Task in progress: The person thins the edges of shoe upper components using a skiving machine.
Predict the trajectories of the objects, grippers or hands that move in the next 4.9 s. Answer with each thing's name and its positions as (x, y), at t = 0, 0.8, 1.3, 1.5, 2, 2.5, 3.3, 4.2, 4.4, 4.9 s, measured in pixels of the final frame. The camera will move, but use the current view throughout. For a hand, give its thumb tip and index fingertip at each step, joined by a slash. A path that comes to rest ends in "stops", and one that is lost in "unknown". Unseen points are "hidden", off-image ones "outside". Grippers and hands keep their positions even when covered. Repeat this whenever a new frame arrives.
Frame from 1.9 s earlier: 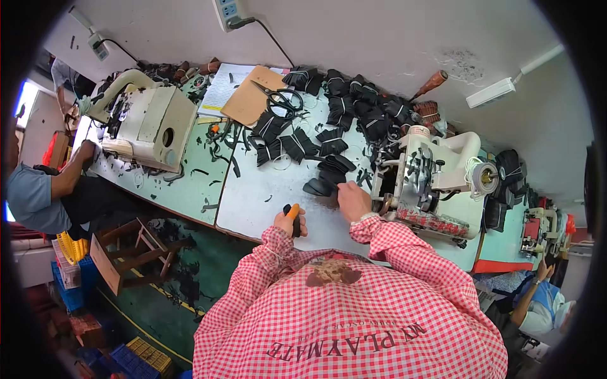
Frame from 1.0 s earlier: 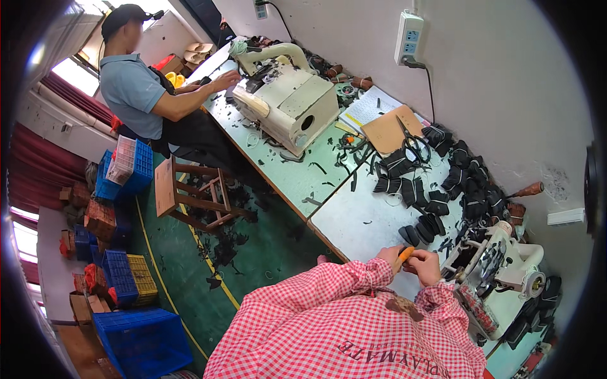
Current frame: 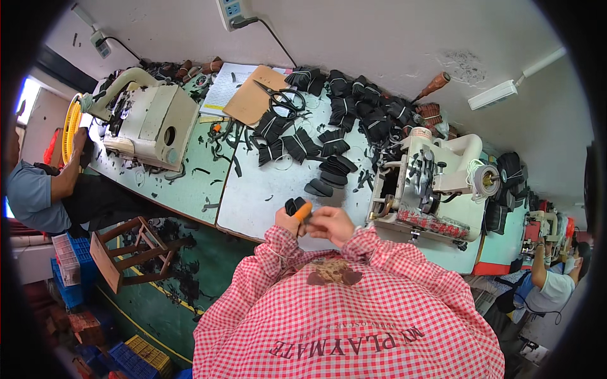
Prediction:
stack of black shoe upper pieces: (295, 208) (318, 226) (438, 237) (450, 241) (461, 211) (450, 216) (409, 229) (404, 216) (394, 202) (402, 203)
left hand: (299, 203)/(301, 206) (327, 210)/(332, 222) (446, 238)/(448, 231) (460, 234)/(458, 223) (452, 216)/(458, 182) (450, 210)/(447, 207) (396, 233)/(402, 217) (407, 202)/(404, 212) (398, 188)/(394, 199) (403, 189)/(399, 197)
right hand: (313, 216)/(311, 215) (334, 227)/(328, 218) (442, 247)/(432, 231) (452, 244)/(445, 244) (458, 222)/(465, 209) (456, 235)/(460, 220) (412, 241)/(417, 224) (414, 219)/(410, 219) (421, 215)/(421, 208) (425, 212)/(427, 205)

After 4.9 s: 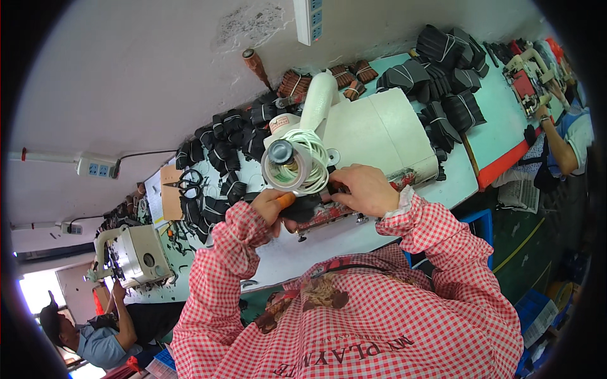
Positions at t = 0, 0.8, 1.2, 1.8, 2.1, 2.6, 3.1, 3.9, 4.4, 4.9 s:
stack of black shoe upper pieces: (302, 208) (307, 210) (304, 207) (310, 207) (312, 204) (312, 201) (320, 198) (371, 172) (371, 172) (357, 197)
left hand: (293, 195)/(301, 200) (298, 201)/(306, 205) (295, 199)/(302, 197) (294, 201)/(302, 205) (295, 199)/(303, 200) (292, 197)/(301, 202) (305, 194)/(305, 193) (366, 184)/(353, 140) (365, 182)/(354, 140) (362, 199)/(361, 195)
right hand: (334, 197)/(336, 185) (340, 195)/(336, 189) (340, 194)/(341, 185) (337, 196)/(336, 184) (340, 198)/(339, 185) (337, 201)/(334, 184) (337, 201)/(332, 185) (382, 182)/(382, 163) (379, 184)/(380, 163) (369, 209)/(374, 186)

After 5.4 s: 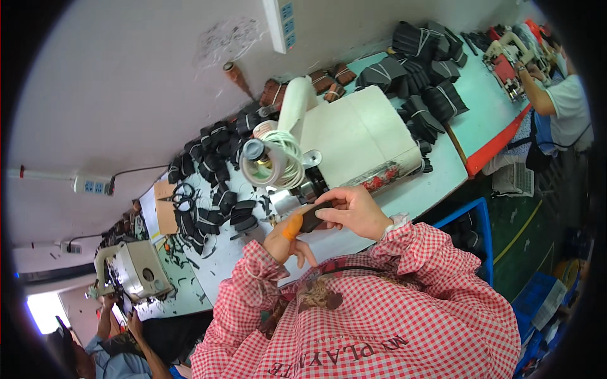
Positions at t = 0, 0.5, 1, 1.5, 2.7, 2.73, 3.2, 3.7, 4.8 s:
stack of black shoe upper pieces: (313, 216) (287, 219) (301, 210) (292, 212) (299, 213) (299, 211) (305, 204) (308, 204) (321, 198)
left hand: (302, 213)/(318, 210) (276, 209)/(289, 221) (279, 199)/(293, 204) (277, 204)/(289, 207) (284, 205)/(294, 206) (281, 206)/(291, 207) (280, 203)/(289, 206) (288, 200)/(296, 205) (281, 209)/(287, 209)
right hand: (321, 215)/(318, 206) (309, 207)/(313, 205) (324, 203)/(320, 194) (322, 202)/(320, 195) (322, 205)/(321, 196) (322, 203)/(321, 195) (324, 204)/(320, 195) (328, 206)/(322, 199) (332, 199)/(326, 187)

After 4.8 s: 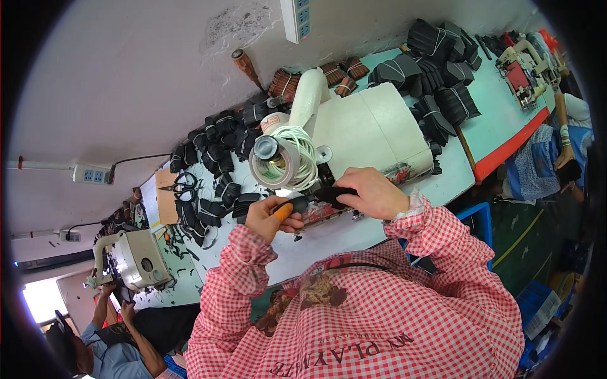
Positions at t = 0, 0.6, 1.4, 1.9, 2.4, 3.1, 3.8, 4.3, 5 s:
stack of black shoe upper pieces: (330, 195) (354, 154) (366, 157) (371, 148) (376, 144) (376, 144) hidden hidden hidden
stack of black shoe upper pieces: (246, 206) (246, 206) (246, 206) (246, 206) (246, 206) (246, 206) (246, 208) (240, 216) (233, 227)
left hand: (287, 204)/(293, 204) (311, 214)/(314, 212) (354, 175)/(339, 143) (250, 186)/(251, 180) (257, 174)/(264, 177) (231, 198)/(232, 191) (247, 218)/(239, 208) (247, 236)/(250, 230) (242, 232)/(250, 231)
right hand: (341, 198)/(335, 185) (351, 170)/(349, 154) (369, 173)/(372, 169) (374, 163)/(378, 159) (391, 185)/(393, 183) (327, 252)/(329, 245) (263, 207)/(267, 198) (256, 216)/(258, 212) (246, 237)/(248, 232)

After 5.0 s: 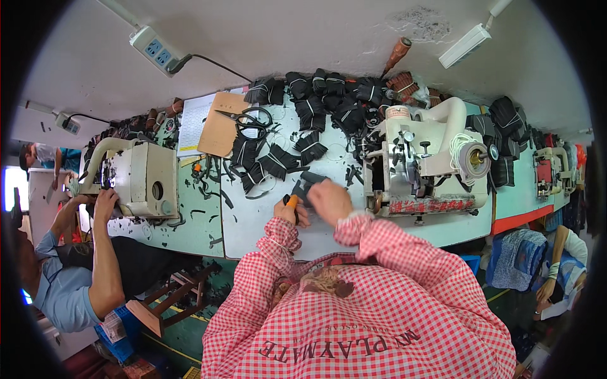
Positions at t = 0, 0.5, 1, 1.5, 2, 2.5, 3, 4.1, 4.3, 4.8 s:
stack of black shoe upper pieces: (308, 187) (305, 193) (309, 193) (314, 200) (305, 197) (304, 199) (295, 201) (299, 222) (308, 230) (345, 229)
left hand: (293, 195)/(299, 198) (286, 198)/(290, 208) (307, 208)/(304, 212) (330, 232)/(326, 236) (302, 211)/(301, 212) (288, 212)/(292, 217) (284, 213)/(289, 216) (295, 203)/(311, 210) (308, 208)/(320, 217) (344, 206)/(347, 219)
right hand: (308, 202)/(310, 197) (323, 207)/(324, 201) (325, 201)/(328, 195) (330, 218)/(330, 214) (322, 194)/(325, 185) (319, 197)/(325, 188) (299, 203)/(306, 200) (310, 209)/(307, 205) (323, 219)/(323, 214) (361, 229)/(366, 228)

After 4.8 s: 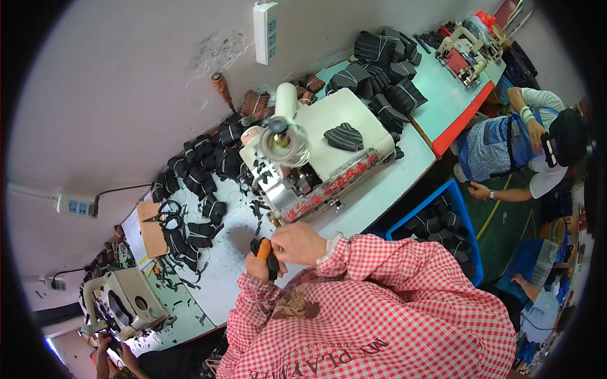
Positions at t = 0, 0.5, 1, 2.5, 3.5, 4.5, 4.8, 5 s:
stack of black shoe upper pieces: (267, 259) (296, 237) (327, 173) (317, 179) (311, 202) (287, 204) (284, 205) (294, 204)
left hand: (260, 239)/(272, 247) (306, 227)/(311, 230) (340, 167)/(338, 160) (331, 175)/(328, 170) (293, 198)/(307, 195) (274, 190)/(282, 192) (271, 193)/(281, 198) (278, 192)/(285, 198)
right hand: (279, 251)/(283, 248) (334, 207)/(334, 199) (347, 172)/(334, 160) (347, 192)/(343, 173) (318, 202)/(310, 199) (322, 186)/(318, 183) (319, 182)/(316, 177) (315, 188)/(310, 182)

